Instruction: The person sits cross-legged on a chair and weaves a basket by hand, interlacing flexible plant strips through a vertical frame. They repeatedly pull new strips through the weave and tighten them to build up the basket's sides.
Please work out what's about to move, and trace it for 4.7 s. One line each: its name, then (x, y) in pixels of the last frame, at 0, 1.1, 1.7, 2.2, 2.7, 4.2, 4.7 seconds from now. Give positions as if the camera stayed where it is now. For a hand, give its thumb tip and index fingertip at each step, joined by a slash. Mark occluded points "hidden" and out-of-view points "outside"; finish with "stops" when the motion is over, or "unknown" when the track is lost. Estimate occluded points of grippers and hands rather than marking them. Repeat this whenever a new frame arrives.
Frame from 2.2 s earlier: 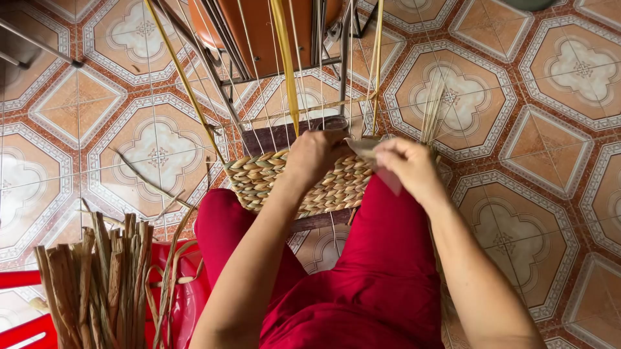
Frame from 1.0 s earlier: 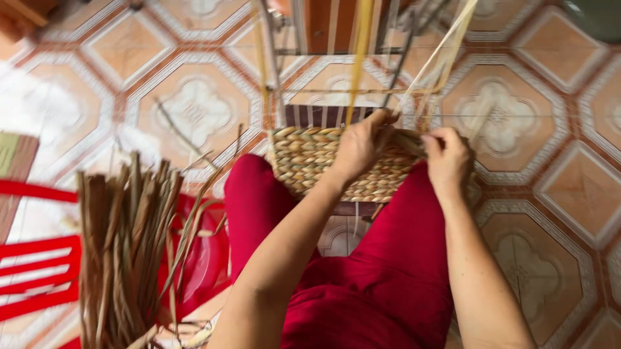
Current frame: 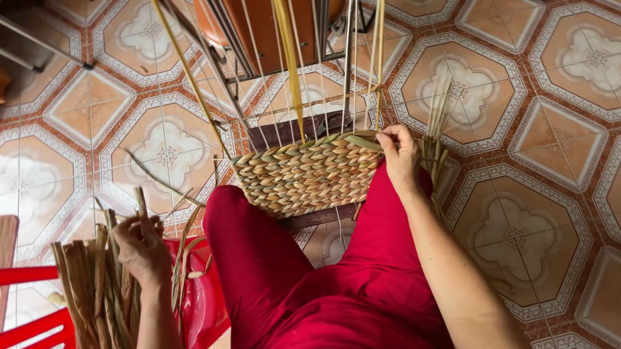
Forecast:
pale tan plant strip: (505, 134) (505, 133) (324, 238) (362, 133) (389, 129) (466, 88) (379, 136)
greenish plant strip: (364, 142) (373, 143) (438, 159) (391, 127) (403, 144) (385, 141) (379, 147)
left hand: (141, 222)/(137, 219) (353, 129)/(350, 121) (349, 140)/(346, 141) (350, 120)/(345, 120) (354, 120)/(351, 119) (373, 130)/(369, 127) (372, 133)/(367, 113)
right hand: (380, 134)/(384, 135) outside (362, 138)/(361, 123) (370, 150)/(379, 137) (364, 158)/(368, 153) (397, 132)/(399, 122) (380, 158)/(393, 138)

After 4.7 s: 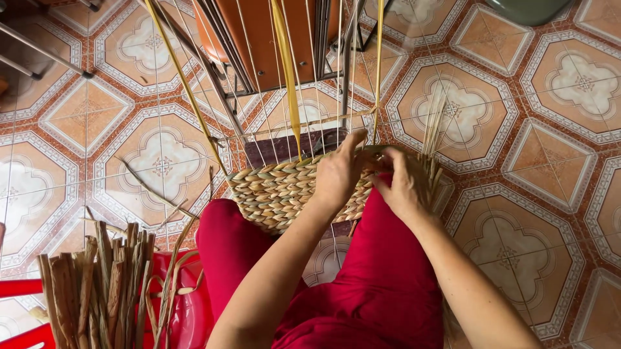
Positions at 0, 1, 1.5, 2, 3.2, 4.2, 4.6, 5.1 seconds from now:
pale tan plant strip: (374, 151) (399, 127) (383, 107) (339, 136) (467, 126) (380, 179) (379, 197) (386, 191)
greenish plant strip: (374, 163) (377, 148) hidden hidden hidden hidden hidden (325, 115)
left hand: (367, 149)/(361, 129) (379, 143)/(366, 149) (367, 144)/(359, 149) (361, 138)/(363, 135) (390, 138)/(389, 111) (363, 146)/(364, 146) (360, 152)/(363, 148) (375, 136)/(366, 132)
right hand: (376, 172)/(388, 153) (388, 147)/(392, 139) (372, 132)/(371, 121) (387, 133)/(381, 123) (522, 106)/(497, 116) (400, 148)/(392, 144) (384, 141)/(384, 139) (381, 137)/(367, 128)

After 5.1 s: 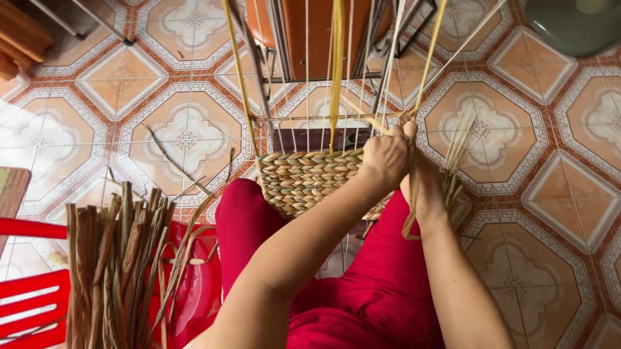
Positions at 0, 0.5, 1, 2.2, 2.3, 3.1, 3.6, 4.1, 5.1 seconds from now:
pale tan plant strip: (411, 199) (401, 198) (409, 202) (404, 173) (376, 129) (302, 191) (295, 184) (341, 209) (294, 210)
greenish plant strip: (364, 114) (398, 117) (347, 188) (363, 225) (360, 215) (364, 210) (386, 150) (361, 119) (363, 151)
left hand: (409, 143)/(400, 138) (394, 154)/(388, 154) (361, 185)/(362, 194) (394, 155)/(402, 153) (390, 155)/(385, 128) (346, 169)/(339, 168) (379, 150)/(370, 145) (381, 140)/(378, 139) (351, 175)/(364, 147)
right hand: (417, 144)/(404, 134) (401, 153)/(392, 152) (403, 164)/(400, 148) (394, 141)/(393, 140) (394, 143)/(396, 146) (397, 140)/(400, 144) (392, 150)/(390, 136) (390, 138)/(390, 139) (397, 136)/(395, 136)

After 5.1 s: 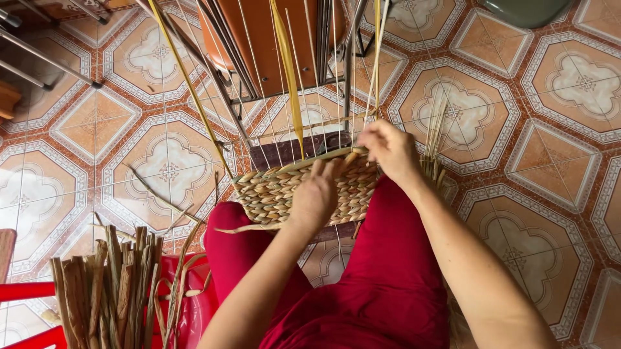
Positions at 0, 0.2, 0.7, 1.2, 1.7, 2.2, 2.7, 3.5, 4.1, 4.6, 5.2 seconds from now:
pale tan plant strip: (277, 225) (248, 215) (273, 119) (322, 152) (277, 188) (317, 152) (339, 115) (267, 218) (248, 188) (306, 140) (293, 160)
greenish plant strip: (335, 155) (326, 153) (335, 183) hidden hidden hidden hidden hidden hidden hidden hidden
left hand: (327, 180)/(334, 151) (322, 176)/(317, 168) (341, 144)/(344, 147) (338, 165)/(327, 138) (325, 176)/(305, 154) (325, 152)/(312, 151) (328, 144)/(323, 147) (329, 187)/(326, 150) (319, 158)/(305, 157) (300, 138)/(312, 140) (283, 169)/(281, 163)
right hand: (364, 136)/(363, 136) (346, 159)/(341, 143) (349, 143)/(348, 140) (346, 147)/(330, 145) (340, 139)/(343, 138) (329, 157)/(328, 148) (343, 139)/(340, 139) (332, 140)/(332, 139) (320, 143)/(323, 144) (330, 140)/(327, 141) (318, 148)/(317, 146)

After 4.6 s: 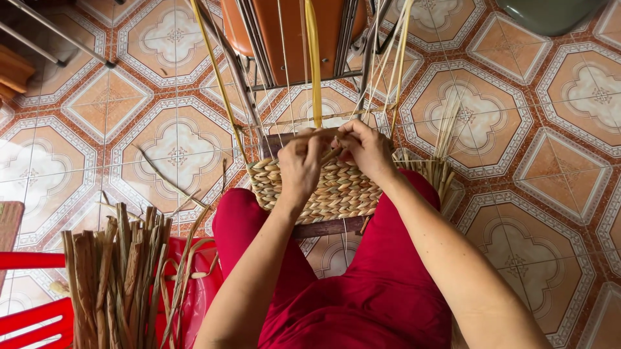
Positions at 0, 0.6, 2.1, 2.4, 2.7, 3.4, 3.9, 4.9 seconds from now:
pale tan plant strip: (320, 136) (306, 154) (319, 143) (318, 146) (310, 188) (303, 202) stops
long tan plant strip: hidden (178, 273) (178, 273) (178, 273) (178, 273) (189, 233) (169, 268) (189, 254)
left hand: (315, 133)/(327, 135) (295, 163)/(293, 157) (318, 140)/(311, 138) (302, 144)/(304, 146) (291, 167)/(282, 164) (201, 237)/(190, 233) (207, 233)/(198, 230) (245, 190)/(249, 184)
right hand: (343, 137)/(340, 138) (331, 144)/(331, 143) (330, 141)/(323, 138) (330, 142)/(329, 143) (328, 148)/(322, 135) (330, 155)/(324, 137) stops

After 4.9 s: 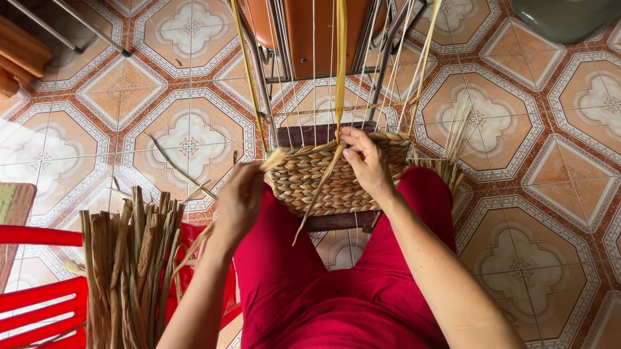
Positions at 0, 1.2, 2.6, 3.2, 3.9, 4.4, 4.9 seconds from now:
pale tan plant strip: (318, 192) (331, 190) (287, 134) (320, 142) hidden hidden hidden
long tan plant strip: (209, 231) (254, 190) (242, 198) (237, 215) (223, 195) (259, 116) (181, 157)
left hand: (261, 176)/(265, 169) (334, 134)/(323, 136) (324, 144)/(325, 143) (320, 148)/(324, 140) (310, 151)/(308, 149) (312, 140)/(312, 134) (298, 139)/(309, 123)
right hand: (345, 150)/(343, 129) (348, 134)/(346, 122) (337, 139)/(336, 134) (334, 139)/(325, 140) (344, 132)/(340, 134) (324, 136)/(327, 135) (325, 133)/(322, 146)

